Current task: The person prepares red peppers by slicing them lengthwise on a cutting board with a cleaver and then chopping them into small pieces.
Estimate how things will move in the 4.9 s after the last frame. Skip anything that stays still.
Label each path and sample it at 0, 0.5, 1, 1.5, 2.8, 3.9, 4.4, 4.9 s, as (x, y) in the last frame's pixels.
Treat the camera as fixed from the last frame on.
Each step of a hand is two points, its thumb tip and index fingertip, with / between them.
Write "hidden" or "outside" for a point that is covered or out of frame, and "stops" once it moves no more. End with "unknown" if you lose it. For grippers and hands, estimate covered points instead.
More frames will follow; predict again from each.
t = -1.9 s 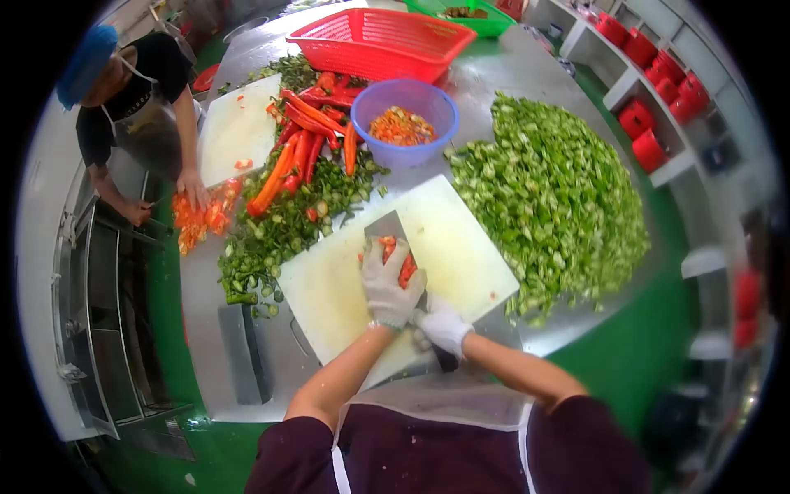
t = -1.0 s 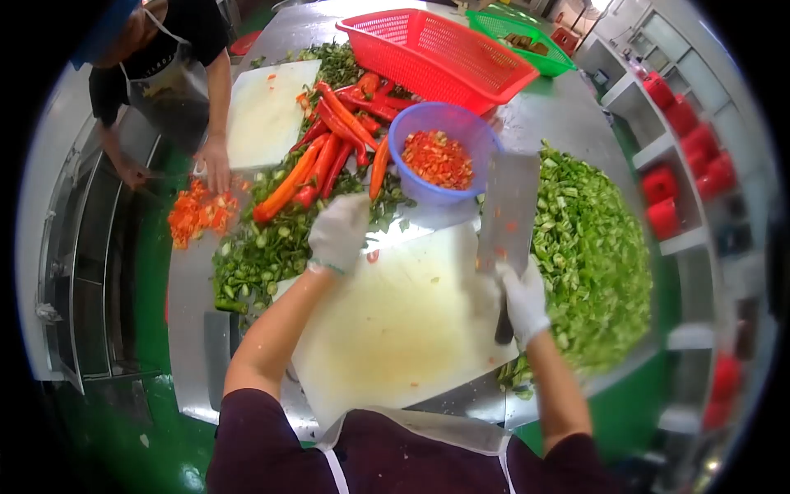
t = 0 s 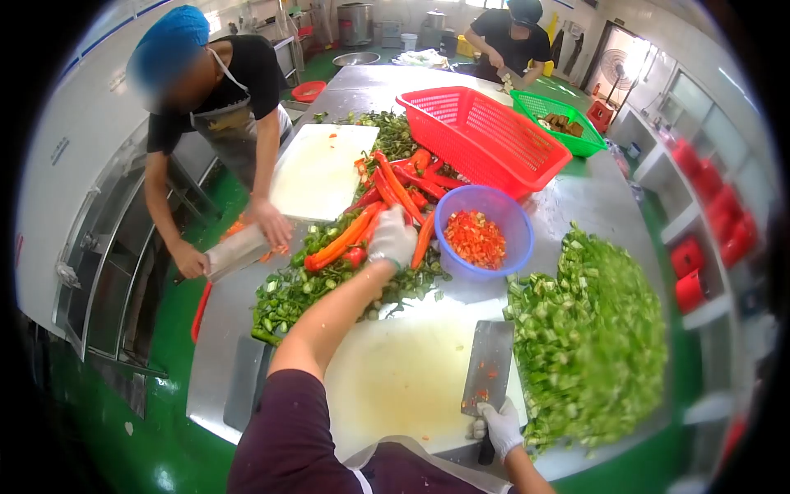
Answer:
steel cleaver with black handle: (488, 373) (488, 370) (489, 369) (489, 371) (444, 388) (492, 416) (494, 417) (493, 423)
bunch of long red peppers: (395, 191) (391, 170) (432, 171) (403, 158) (359, 372) (370, 403) (362, 373) (438, 382)
left hand: (410, 227)/(399, 212) (396, 188)/(374, 179) (432, 190)/(430, 179) (403, 167)/(394, 156) (342, 404)/(365, 381) (340, 400)/(352, 399) (340, 399)/(344, 380) (422, 409)/(433, 373)
right hand: (480, 408)/(487, 398) (481, 402)/(486, 398) (479, 402)/(483, 397) (479, 402)/(484, 397) (438, 384)/(435, 388) (485, 443)/(488, 438) stops

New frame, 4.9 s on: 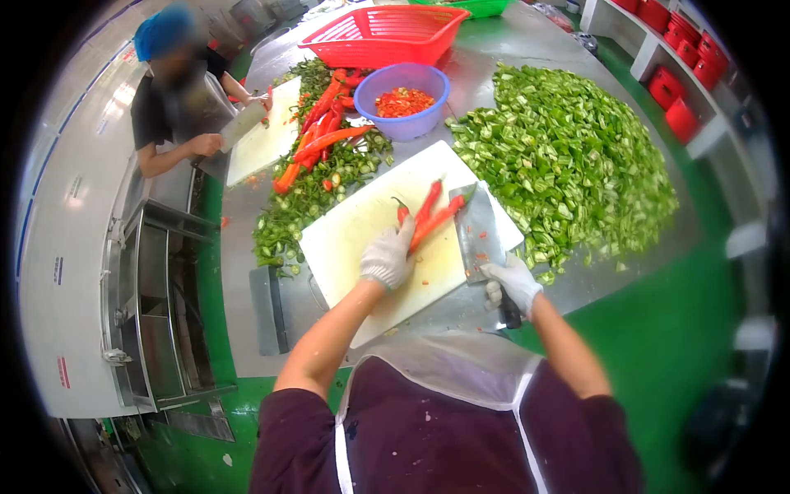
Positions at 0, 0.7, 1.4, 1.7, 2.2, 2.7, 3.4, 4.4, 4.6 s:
steel cleaver with black handle: (479, 241) (480, 239) (493, 228) (471, 224) (437, 230) (436, 232) (483, 227) (498, 215) (494, 212)
bunch of long red peppers: (417, 228) (392, 252) (416, 244) (396, 261) (389, 267) (387, 267) (402, 286) (416, 242) (416, 241)
left hand: (409, 255)/(401, 216) (385, 259)/(369, 229) (415, 262)/(412, 228) (418, 271)/(401, 229) (418, 268)/(389, 229) (417, 267)/(397, 241) (431, 235)/(440, 227) (425, 257)/(408, 219) (424, 255)/(408, 220)
right hand: (485, 268)/(488, 264) (482, 269)/(485, 262) (504, 261)/(512, 259) (509, 256)/(507, 246) (489, 271)/(491, 263) (475, 258)/(483, 251) (504, 269)/(516, 262) (500, 248)/(503, 247) (497, 245)/(498, 245)

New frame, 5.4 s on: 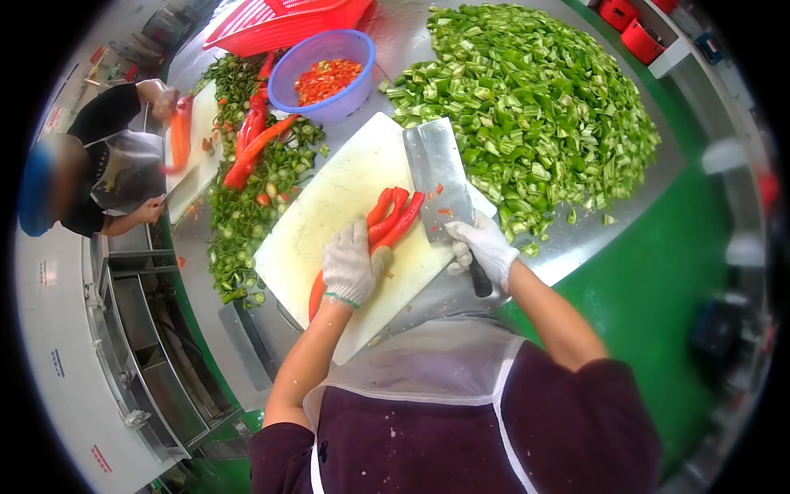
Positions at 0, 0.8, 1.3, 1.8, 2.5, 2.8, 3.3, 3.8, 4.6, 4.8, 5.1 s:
steel cleaver with black handle: (441, 188) (420, 205) (414, 202) (397, 229) (399, 259) (398, 266) (371, 281) (393, 277) (461, 208) (452, 209) (454, 209)
bunch of long red peppers: (373, 237) (371, 235) (370, 236) (366, 236) (376, 246) (381, 240) (373, 237) (376, 236) (370, 249) (351, 277) (348, 275)
left hand: (382, 250)/(358, 218) (383, 247)/(359, 216) (381, 247)/(360, 219) (376, 240)/(347, 210) (375, 274)/(347, 250) (375, 266)/(343, 230) (373, 268)/(335, 232) (366, 267)/(346, 235) (396, 253)/(378, 216) (347, 266)/(326, 234) (315, 314)/(304, 293)
right hand: (450, 226)/(451, 221) (423, 243)/(428, 240) (420, 233)/(429, 235) (411, 261)/(419, 263) (415, 285)/(419, 287) (405, 297)/(409, 292) (382, 314)/(394, 316) (408, 316)/(410, 308) (498, 257)/(516, 244) (487, 251)/(502, 239) (487, 250)/(501, 238)

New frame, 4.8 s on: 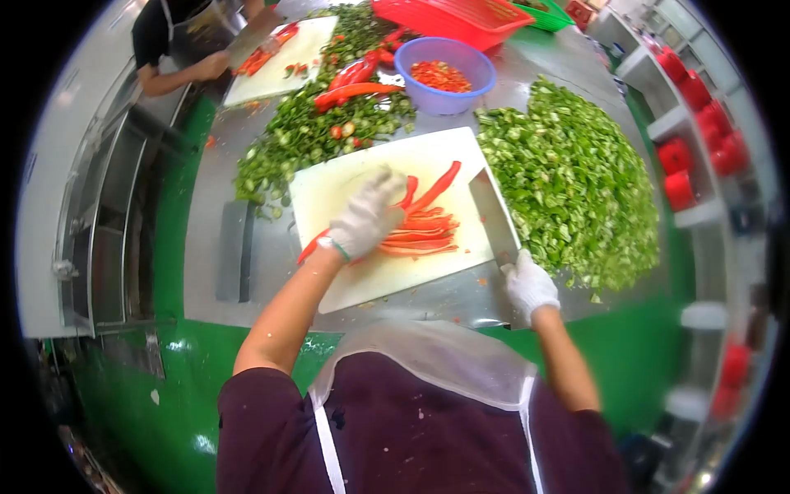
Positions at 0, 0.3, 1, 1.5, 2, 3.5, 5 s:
steel cleaver with black handle: (496, 222) (497, 224) (403, 247) (335, 281) (400, 221) (371, 277) (519, 259)
bunch of long red peppers: (401, 226) (390, 227) (371, 231) (379, 236) (412, 214) (412, 214) (426, 214)
short red pepper tip: hidden hidden hidden (333, 289) (388, 259) (340, 245) hidden
left hand: (397, 218)/(394, 183) (330, 249)/(332, 225) (326, 268)/(324, 276) (330, 305)/(319, 313) (378, 276)/(377, 256) (347, 265)/(320, 236) (446, 241)/(449, 234)
right hand: (509, 267)/(522, 265) (508, 267)/(520, 264) (446, 293)/(458, 282) (386, 297)/(383, 291) (437, 259)/(443, 252) (391, 308)/(398, 310) (514, 304)/(522, 294)

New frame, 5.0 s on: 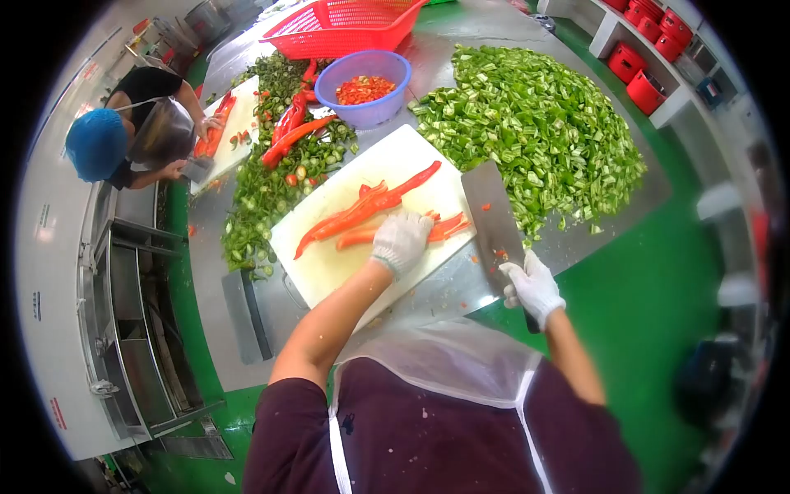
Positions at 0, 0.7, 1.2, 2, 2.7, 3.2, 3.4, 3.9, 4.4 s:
steel cleaver with black handle: (494, 222) (416, 207) (377, 201) (343, 234) (365, 230) (376, 234) (399, 242) (390, 242) (381, 244)
bunch of long red peppers: (389, 219) (359, 237) (361, 243) (357, 241) (364, 242) (364, 245) (363, 246) (361, 238) (358, 233)
left hand: (420, 235)/(422, 228) (381, 265)/(383, 244) (374, 250)/(372, 237) (361, 253)/(355, 245) (362, 253)/(358, 248) (365, 267)/(362, 263) (382, 269)/(379, 262) (384, 262)/(379, 252) (383, 261)/(378, 249)
right hand: (505, 267)/(512, 255) (468, 232)/(466, 222) (428, 207)/(436, 203) (393, 219)/(392, 211) (409, 213)/(410, 207) (440, 219)/(438, 217) (454, 230)/(452, 229) (443, 223)/(440, 221) (433, 230)/(435, 227)

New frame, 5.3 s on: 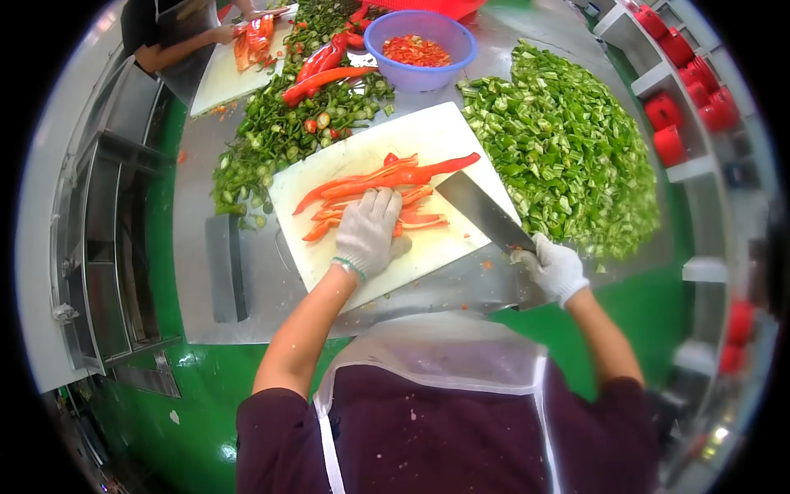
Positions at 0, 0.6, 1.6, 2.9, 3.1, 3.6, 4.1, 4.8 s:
steel cleaver with black handle: (485, 215) (497, 209) (385, 204) (419, 206) (454, 190) (492, 207) (498, 208) (503, 211)
bunch of long red peppers: (377, 210) (389, 231) (374, 226) (389, 224) (389, 222) (393, 229) stops
orange-red pepper strip: (370, 178) (370, 178) (370, 178) (370, 178) (370, 178) (376, 160) (342, 166) (327, 172)
left hand: (404, 241)/(395, 195) (419, 248)/(404, 219) (344, 248)/(344, 235) (359, 234)/(359, 224) (365, 226)/(364, 217) (387, 185)/(386, 178) (324, 173)/(320, 167) (423, 170)/(425, 162)
right hand: (515, 256)/(532, 251) (509, 257)/(523, 258) (456, 194)/(451, 193) (476, 196)/(479, 193) (502, 211)/(509, 207) (504, 256)/(515, 254) stops

